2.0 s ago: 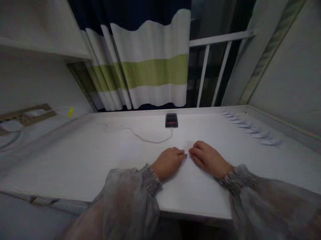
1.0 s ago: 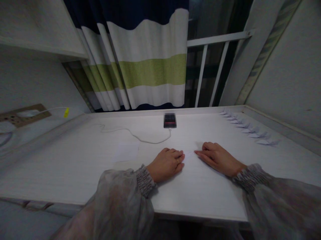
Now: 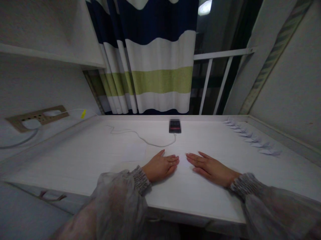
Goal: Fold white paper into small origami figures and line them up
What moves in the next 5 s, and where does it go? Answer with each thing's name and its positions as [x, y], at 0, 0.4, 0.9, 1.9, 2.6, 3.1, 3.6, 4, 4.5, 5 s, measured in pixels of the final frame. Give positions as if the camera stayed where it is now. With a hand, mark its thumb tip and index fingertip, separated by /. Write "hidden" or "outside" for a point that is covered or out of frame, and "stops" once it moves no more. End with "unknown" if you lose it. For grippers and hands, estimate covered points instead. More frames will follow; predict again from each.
small folded white paper: [184, 162] [183, 160] [185, 161] [181, 155] [182, 152] [186, 162] stops
left hand: [176, 167]/[182, 163] [174, 160]/[176, 160] [179, 163]/[184, 163] [183, 160]/[179, 154] [181, 152]/[180, 152] [184, 160]/[186, 163] [183, 163]/[186, 161] [182, 164]/[184, 164] stops
right hand: [193, 170]/[185, 160] [194, 170]/[184, 160] [194, 169]/[186, 161] [187, 159]/[185, 155] [187, 151]/[185, 150] [192, 159]/[190, 164] [191, 167]/[189, 169] [189, 163]/[191, 167] [187, 161]/[190, 165] [189, 159]/[189, 162]

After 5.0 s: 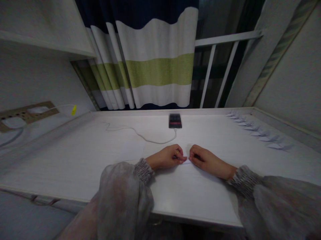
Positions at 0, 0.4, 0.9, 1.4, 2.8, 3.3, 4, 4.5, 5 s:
left hand: [183, 163]/[185, 162] [186, 161]/[183, 161] [190, 162]/[183, 162] [188, 163]/[185, 162] [186, 161]/[182, 164] [189, 161]/[184, 158] [190, 163]/[184, 159] [188, 164]/[184, 159] [185, 166]/[185, 160]

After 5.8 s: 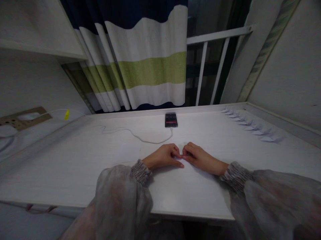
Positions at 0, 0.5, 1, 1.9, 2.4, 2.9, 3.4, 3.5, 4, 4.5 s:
left hand: [184, 169]/[181, 159] [183, 170]/[181, 161] [184, 162]/[180, 162] [187, 161]/[181, 158] [186, 163]/[181, 160] [184, 166]/[182, 160] [183, 167]/[182, 162] [183, 167]/[182, 162] [182, 165]/[184, 155] [179, 154]/[181, 154]

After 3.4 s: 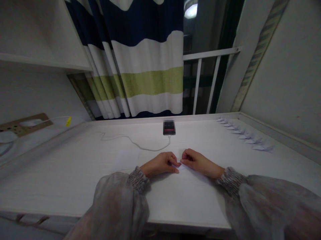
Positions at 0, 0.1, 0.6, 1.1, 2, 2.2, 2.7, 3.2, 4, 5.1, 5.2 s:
left hand: [180, 174]/[179, 169] [180, 174]/[179, 169] [179, 172]/[181, 163] [176, 162]/[178, 161] [181, 165]/[184, 164] [178, 163]/[183, 165] [174, 163]/[183, 166] [181, 165]/[181, 166] [178, 170]/[181, 165] [178, 164]/[179, 164] [178, 164]/[180, 164]
right hand: [183, 160]/[184, 161] [183, 162]/[183, 161] [185, 164]/[183, 167] [182, 165]/[183, 162] [189, 170]/[184, 164] [189, 171]/[184, 166] [184, 168]/[183, 170] [185, 168]/[184, 172] [183, 163]/[184, 166] stops

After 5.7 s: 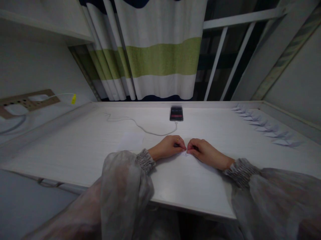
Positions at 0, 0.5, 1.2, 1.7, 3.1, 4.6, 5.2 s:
left hand: [184, 150]/[186, 151] [190, 152]/[184, 151] stops
right hand: [187, 150]/[189, 153] [188, 150]/[189, 152] [189, 150]/[189, 152] [189, 150]/[189, 152] [195, 148]/[197, 151] [189, 146]/[193, 148] [188, 148]/[191, 149]

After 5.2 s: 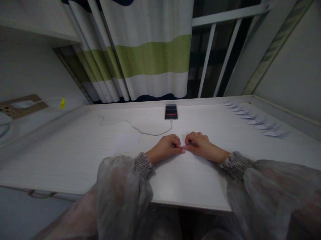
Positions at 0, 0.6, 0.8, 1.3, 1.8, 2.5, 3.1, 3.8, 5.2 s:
left hand: [185, 152]/[180, 151] [185, 152]/[180, 152] [185, 152]/[181, 152] [185, 153]/[180, 153] [185, 153]/[181, 152] [182, 154]/[185, 143] [180, 150]/[181, 144] [183, 151]/[183, 145] [179, 151]/[179, 151]
right hand: [184, 146]/[187, 146] [186, 147]/[188, 147] [187, 147]/[189, 147] [190, 144]/[190, 145] [188, 149]/[188, 149] [188, 154]/[190, 158] [187, 149]/[185, 153] [188, 150]/[184, 146] [187, 150]/[184, 152]

